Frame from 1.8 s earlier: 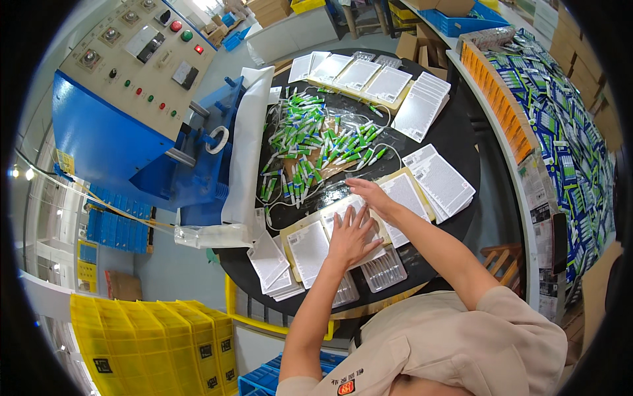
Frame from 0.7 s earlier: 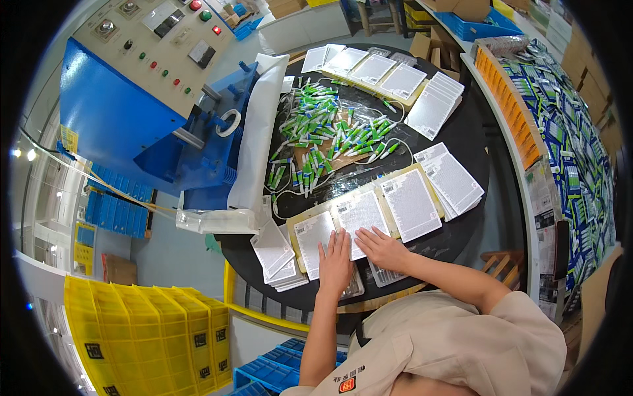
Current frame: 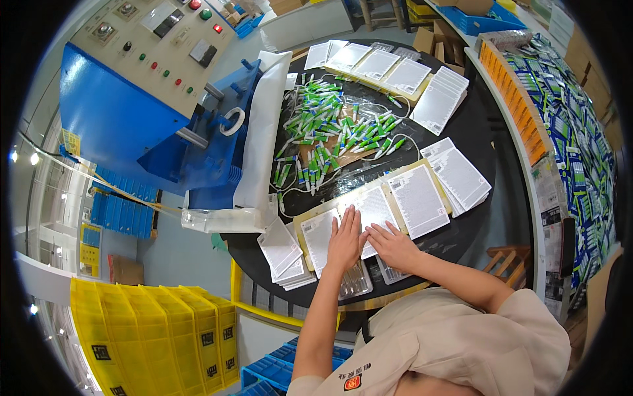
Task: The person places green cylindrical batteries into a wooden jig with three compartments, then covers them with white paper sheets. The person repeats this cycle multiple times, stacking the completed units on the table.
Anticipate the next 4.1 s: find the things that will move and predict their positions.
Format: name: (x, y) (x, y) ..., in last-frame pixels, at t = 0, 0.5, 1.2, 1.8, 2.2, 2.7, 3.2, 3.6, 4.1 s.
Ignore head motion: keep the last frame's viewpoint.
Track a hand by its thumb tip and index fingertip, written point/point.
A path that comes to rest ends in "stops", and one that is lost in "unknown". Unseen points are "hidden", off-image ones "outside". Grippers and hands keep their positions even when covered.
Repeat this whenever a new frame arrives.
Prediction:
round black turntable: (356, 175) (356, 175) (356, 175) (356, 175) (356, 175) (356, 175) (356, 175) (357, 168) (360, 158)
left hand: (365, 234)/(355, 212) (364, 227)/(354, 205) (396, 249)/(398, 225) (410, 242)/(417, 222) (405, 248)/(405, 221) (328, 273)/(315, 248) (346, 260)/(331, 234) (306, 257)/(305, 248) (301, 324)/(309, 316)
right hand: (381, 250)/(370, 235) (374, 255)/(370, 224) (389, 203)/(383, 181) (404, 197)/(410, 174) (414, 215)/(414, 182) (426, 234)/(410, 202) (465, 174)/(471, 153) (488, 158)/(483, 163) (451, 277)/(453, 281)

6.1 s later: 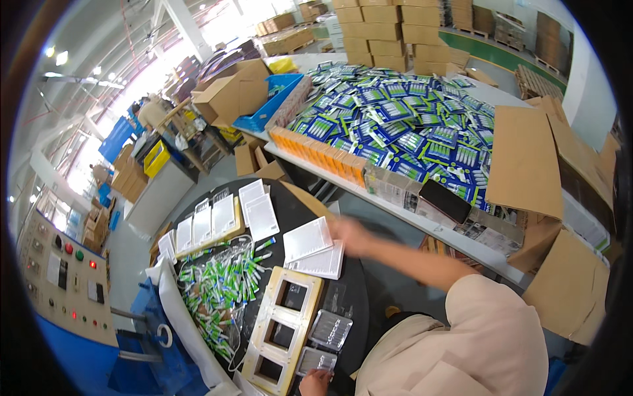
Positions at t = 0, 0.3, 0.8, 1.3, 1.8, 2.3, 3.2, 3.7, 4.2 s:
clear plastic blister tray: (315, 362) (303, 364) (284, 367) (266, 368) stops
clear plastic blister tray: (330, 330) (325, 332) (328, 333) (332, 329) (329, 330) (279, 333) stops
clear plastic blister tray: hidden hidden hidden hidden hidden (337, 330) (330, 329) (324, 306) (300, 293)
left hand: (330, 373)/(328, 375) (323, 379)/(319, 381) (280, 373)/(272, 369) (286, 375)/(281, 371) (349, 342)/(312, 339) (357, 344)/(341, 338) (352, 342)/(332, 335) (351, 341)/(312, 344) (259, 359)/(247, 358)
right hand: (332, 243)/(329, 239) (346, 342)/(331, 338) (341, 342)/(339, 339) (352, 336)/(342, 335) (347, 336)/(338, 335) (295, 331)/(289, 330) (354, 334)/(350, 331) (321, 298)/(316, 296) (320, 292)/(310, 291)

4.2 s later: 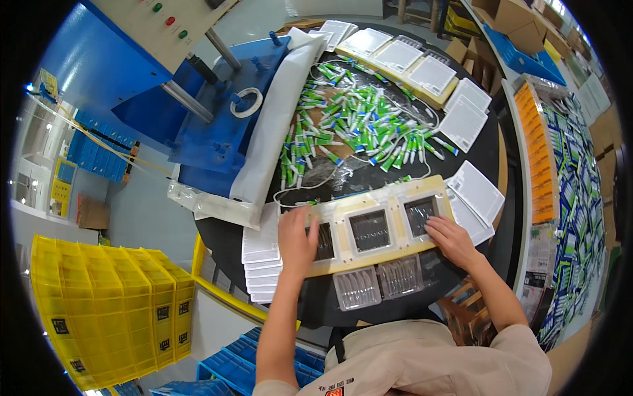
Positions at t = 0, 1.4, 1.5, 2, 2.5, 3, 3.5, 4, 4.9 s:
green and white tube: hidden (327, 177) (318, 229) (307, 239) stops
green and white tube: hidden hidden hidden hidden (322, 219) (328, 232) (320, 240) stops
left hand: (318, 222)/(309, 208) (308, 255)/(303, 248) (310, 255)/(305, 248) (303, 242)/(297, 230) (301, 171)/(294, 172) (320, 255)/(317, 245) (331, 261)/(321, 245) (288, 178)/(281, 177) (344, 251)/(333, 238)
right hand: (436, 238)/(432, 228) (336, 188)/(334, 180) (330, 229)/(324, 222) (319, 194)/(313, 188) (337, 225)/(326, 216) (342, 247)/(338, 239) (337, 251)/(329, 243) (309, 168)/(312, 164) (379, 243)/(373, 234)

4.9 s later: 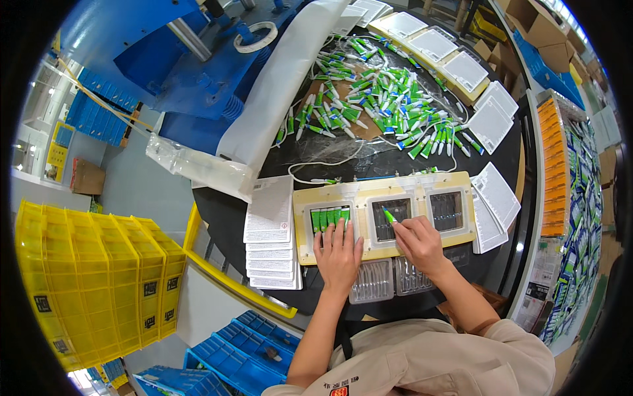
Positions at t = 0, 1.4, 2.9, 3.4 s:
green and white tube: hidden (371, 136) (395, 214) (394, 217)
left hand: (359, 239)/(348, 223) (339, 158)/(342, 152) (387, 251)/(390, 232) (396, 252)/(399, 222)
right hand: (399, 234)/(395, 224) (382, 148)/(381, 141) (399, 239)/(401, 233) (419, 152)/(417, 148)

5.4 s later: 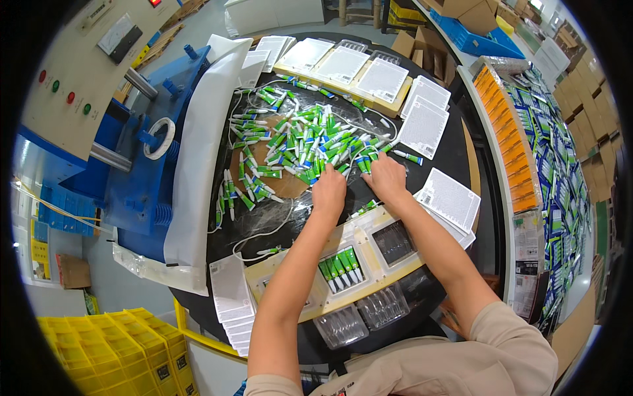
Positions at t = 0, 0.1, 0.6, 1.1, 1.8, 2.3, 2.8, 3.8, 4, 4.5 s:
green and white tube: hidden (324, 168) (335, 232) (384, 242) stops
green and white tube: (364, 165) (368, 171) (370, 191) (402, 239) (394, 241) stops
green and white tube: hidden hidden hidden (377, 174) (377, 174) (371, 175) (403, 236) stops
left hand: (336, 183)/(335, 182) (333, 187)/(327, 185) (319, 225)/(331, 223) (379, 242)/(370, 236) (389, 272)/(384, 247) (389, 285)/(384, 252) (389, 287)/(388, 254) (389, 281)/(384, 250) stops
right hand: (362, 176)/(377, 172) (369, 178)/(378, 176) (368, 194)/(379, 192) (408, 252)/(405, 242) (402, 230)/(401, 223) (375, 183)/(381, 181) (409, 251)/(408, 243) (399, 257)/(397, 249) (403, 231)/(402, 223) (391, 212)/(390, 208)

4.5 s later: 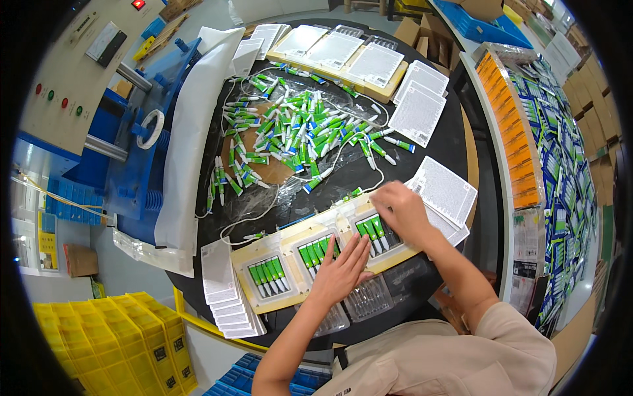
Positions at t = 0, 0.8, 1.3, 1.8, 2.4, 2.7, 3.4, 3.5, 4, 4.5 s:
green and white tube: (316, 180) (359, 208) (386, 225) (384, 223) (377, 219) (378, 221) (378, 221) (378, 221) (378, 221) hidden
green and white tube: (368, 152) (362, 148) (408, 219) (405, 216) (387, 218) (385, 214) (384, 216) (384, 216) (384, 216) hidden
white backing card: (444, 189) (444, 189) (444, 189) (444, 189) (444, 189) (444, 189) (444, 189) (444, 189) (438, 189) (395, 234)
left hand: (371, 275)/(367, 243) (326, 176)/(320, 173) (390, 248)/(398, 232) (392, 246)/(393, 233) (392, 256)/(387, 232) (388, 259)/(382, 232) (387, 260)/(371, 230) (387, 260)/(372, 230) (368, 272)/(359, 244) (237, 295)/(210, 276)
right hand: (377, 201)/(376, 196) (365, 160)/(372, 158) (421, 227)/(423, 221) (417, 229)/(416, 220) (396, 240)/(396, 229) (394, 239)/(391, 226) (392, 244)/(388, 223) (391, 244)/(387, 223) (468, 207)/(450, 185) (425, 248)/(421, 238)

